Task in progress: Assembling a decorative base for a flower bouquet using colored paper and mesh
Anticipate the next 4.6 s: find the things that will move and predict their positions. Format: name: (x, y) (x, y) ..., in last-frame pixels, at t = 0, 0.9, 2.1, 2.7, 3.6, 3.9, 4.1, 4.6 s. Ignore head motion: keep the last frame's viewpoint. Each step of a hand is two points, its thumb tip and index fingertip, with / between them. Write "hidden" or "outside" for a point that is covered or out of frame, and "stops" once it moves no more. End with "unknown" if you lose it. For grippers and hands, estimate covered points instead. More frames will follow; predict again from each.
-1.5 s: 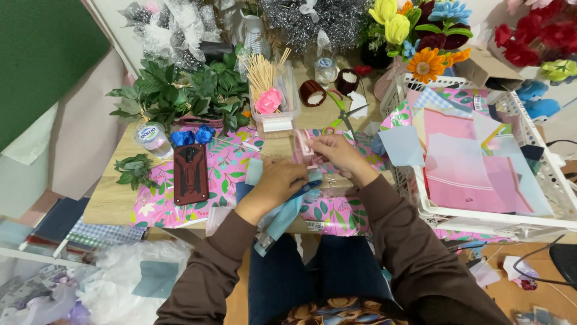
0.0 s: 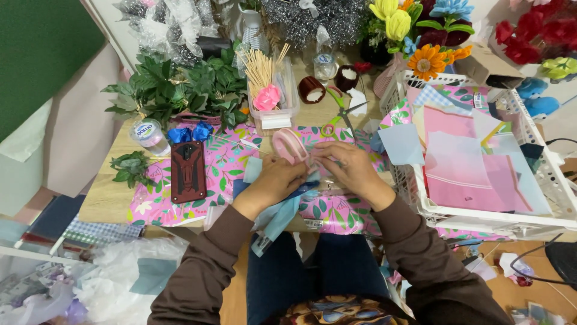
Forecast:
pink ribbon roll: (290, 146) (286, 144) (280, 148) (281, 162) (302, 155) stops
small bouquet wrapped in blue paper: (281, 204) (280, 201) (280, 200) (276, 208) (269, 204) (268, 203) (268, 205) (269, 208)
left hand: (302, 182)/(301, 181) (304, 179)/(300, 176) (309, 183)/(301, 172) (308, 205)/(300, 189) (315, 203)/(302, 194) (314, 205)/(301, 201) (314, 208)/(301, 204) (315, 213)/(307, 198)
right hand: (317, 160)/(314, 157) (320, 188)/(318, 185) (314, 193)/(311, 188) (299, 171)/(269, 142) (312, 178)/(300, 132) (313, 176)/(304, 131) (310, 173)/(303, 131) (310, 170)/(297, 129)

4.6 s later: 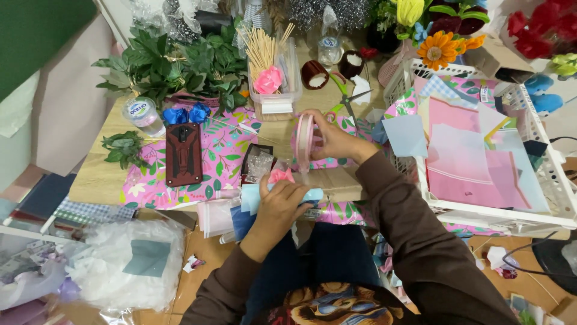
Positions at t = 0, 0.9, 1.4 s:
pink ribbon roll: (304, 142) (317, 140) (313, 144)
right hand: (311, 160)/(300, 116) (317, 99)/(310, 118) (308, 111)/(299, 134)

